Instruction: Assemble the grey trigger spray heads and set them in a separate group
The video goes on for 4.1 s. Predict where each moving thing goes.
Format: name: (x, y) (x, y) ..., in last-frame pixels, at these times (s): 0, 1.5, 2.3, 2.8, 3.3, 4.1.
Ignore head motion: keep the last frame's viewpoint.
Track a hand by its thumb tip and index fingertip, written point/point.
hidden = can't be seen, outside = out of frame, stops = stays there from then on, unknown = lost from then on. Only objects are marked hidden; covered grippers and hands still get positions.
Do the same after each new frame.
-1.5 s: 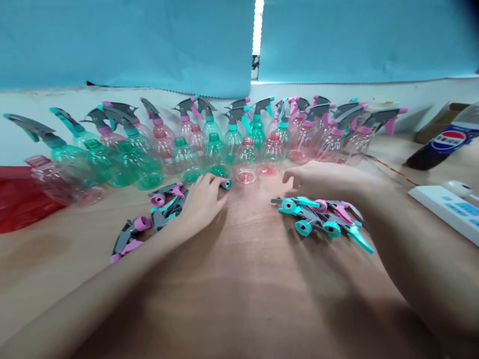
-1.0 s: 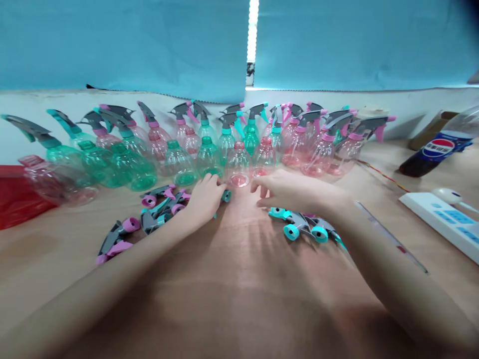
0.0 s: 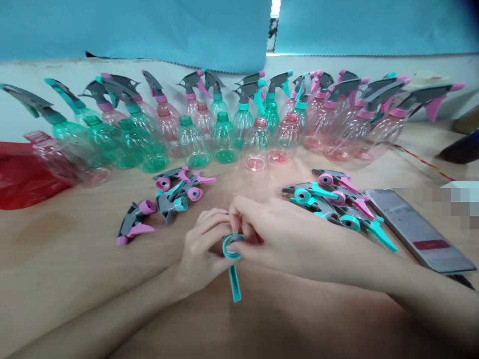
grey and teal trigger spray head: (233, 253) (238, 242) (244, 242) (232, 231) (235, 235) (235, 237)
white ring gasket: hidden (238, 240) (241, 239) (233, 229) (235, 234) (236, 234)
left hand: (246, 241)/(241, 240) (250, 247)/(243, 229) (250, 244)/(246, 228) (246, 239)/(239, 220) (251, 245)/(242, 225) (246, 241)/(239, 227)
right hand: (246, 242)/(248, 237) (266, 255)/(274, 272) (258, 231)/(263, 248) (253, 240)/(263, 262) (250, 228)/(258, 242) (253, 237)/(256, 240)

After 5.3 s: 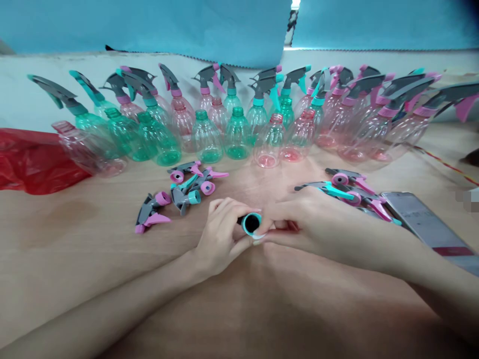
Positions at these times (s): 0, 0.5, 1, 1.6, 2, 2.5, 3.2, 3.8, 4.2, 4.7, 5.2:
grey and teal trigger spray head: (251, 223) (253, 229) (253, 230) (253, 229) (253, 230) (254, 230) (253, 231) (252, 233) (251, 230) (250, 237) (246, 240)
white ring gasket: (257, 235) (254, 225) (254, 227) (253, 226) (253, 222) (254, 226) (254, 228) (254, 229) (252, 228) (247, 234) (245, 238)
left hand: (267, 235)/(257, 218) (270, 244)/(257, 224) (270, 244)/(257, 223) (268, 238)/(259, 221) (271, 242)/(256, 224) (272, 244)/(257, 223) (271, 244)/(256, 225) (268, 244)/(257, 226) (269, 243)/(255, 222) (261, 234)/(254, 229) (261, 241)/(256, 230)
right hand: (267, 233)/(271, 242) (265, 225)/(269, 230) (268, 232)/(279, 245) (270, 229)/(269, 236) (273, 226)/(282, 229) (270, 227)/(276, 235) (273, 226)/(285, 235) (271, 227)/(269, 233) (277, 224)/(286, 240) (258, 233)/(274, 242) (272, 242)/(269, 250)

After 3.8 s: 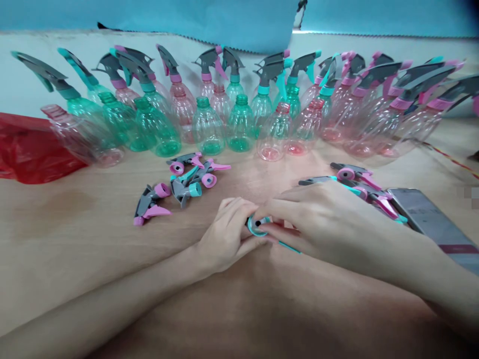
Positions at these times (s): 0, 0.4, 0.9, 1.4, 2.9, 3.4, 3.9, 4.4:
grey and teal trigger spray head: (257, 227) (256, 224) (256, 231) (250, 234) (252, 236) (255, 232) (253, 220) (264, 229)
white ring gasket: (258, 223) (257, 222) (252, 228) (249, 232) (251, 234) (254, 230) (254, 216) (261, 225)
left hand: (274, 238)/(262, 221) (273, 238)/(259, 216) (265, 229)/(258, 223) (266, 236)/(260, 224) (265, 233)/(261, 229) (265, 229)/(265, 220) (272, 231)/(264, 206) (276, 248)/(268, 212)
right hand: (277, 221)/(274, 227) (283, 219)/(293, 235) (264, 227)/(280, 237) (277, 237)/(274, 245) (273, 239)/(284, 255) (292, 242)/(280, 246) (277, 223)/(283, 233) (288, 215)/(287, 226)

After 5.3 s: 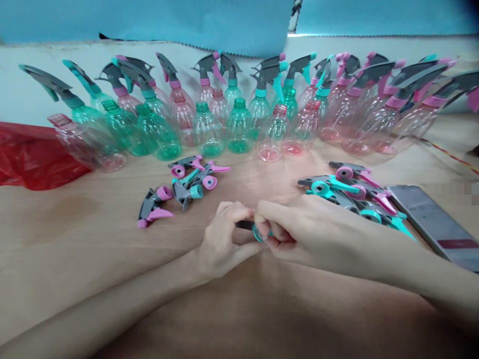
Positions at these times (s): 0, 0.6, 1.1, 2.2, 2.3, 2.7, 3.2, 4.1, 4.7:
grey and teal trigger spray head: (254, 230) (256, 223) (260, 221) (362, 211) (366, 211) stops
grey and pink trigger spray head: (210, 177) (210, 177) (210, 177) (210, 177) (211, 182) (222, 179) (274, 228) (254, 223) (263, 221)
white ring gasket: (259, 224) (259, 223) (259, 220) (360, 213) stops
white ring gasket: (210, 182) (210, 182) (210, 182) (210, 186) (210, 186) (221, 184) hidden hidden (261, 222)
left hand: (273, 244)/(258, 220) (273, 237)/(257, 213) (274, 237)/(258, 212) (225, 200)/(227, 191) (215, 191)/(214, 184) (224, 180)/(220, 189) (261, 215)/(269, 221) (259, 229)/(256, 224) (255, 233)/(259, 218)
right hand: (280, 237)/(272, 241) (272, 233)/(273, 221) (284, 248)/(280, 218) (386, 216)/(358, 201) (393, 213)/(362, 198) (270, 222)/(262, 188) (258, 230)/(251, 206) (257, 234)/(245, 214) (261, 229)/(256, 214)

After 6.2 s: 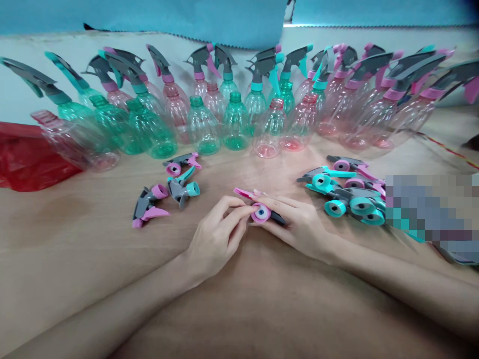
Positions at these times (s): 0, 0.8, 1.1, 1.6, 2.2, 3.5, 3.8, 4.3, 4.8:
grey and pink trigger spray head: (263, 212) (263, 214) (261, 216) (259, 210) (261, 222) (271, 203) (265, 214) (265, 216) (263, 218)
white ring gasket: (262, 212) (261, 215) (260, 216) hidden hidden (252, 221) (251, 216) (263, 219) (260, 221)
left hand: (245, 218)/(258, 211) (247, 219)/(262, 215) (247, 216)/(259, 214) (258, 226)/(263, 221) (252, 219)/(259, 223) (241, 215)/(248, 218) (246, 223)/(248, 230) (254, 229)/(267, 231) (252, 223)/(255, 221)
right hand: (261, 220)/(250, 200) (261, 223)/(249, 202) (260, 223)/(249, 206) (261, 224)/(251, 208) (258, 229)/(251, 211) (267, 213)/(264, 198) (260, 226)/(257, 211) (260, 234)/(259, 215) (260, 226)/(257, 215)

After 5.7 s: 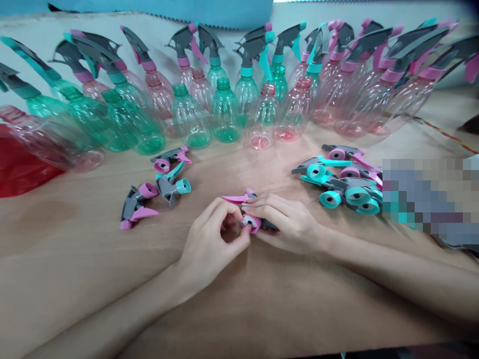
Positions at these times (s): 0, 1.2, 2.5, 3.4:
left hand: (241, 226)/(240, 228) (249, 231)/(250, 222) (244, 232)/(253, 222) (246, 242)/(254, 233)
right hand: (252, 226)/(246, 218) (253, 224)/(249, 216) (254, 223)/(257, 215) (251, 235)/(253, 224)

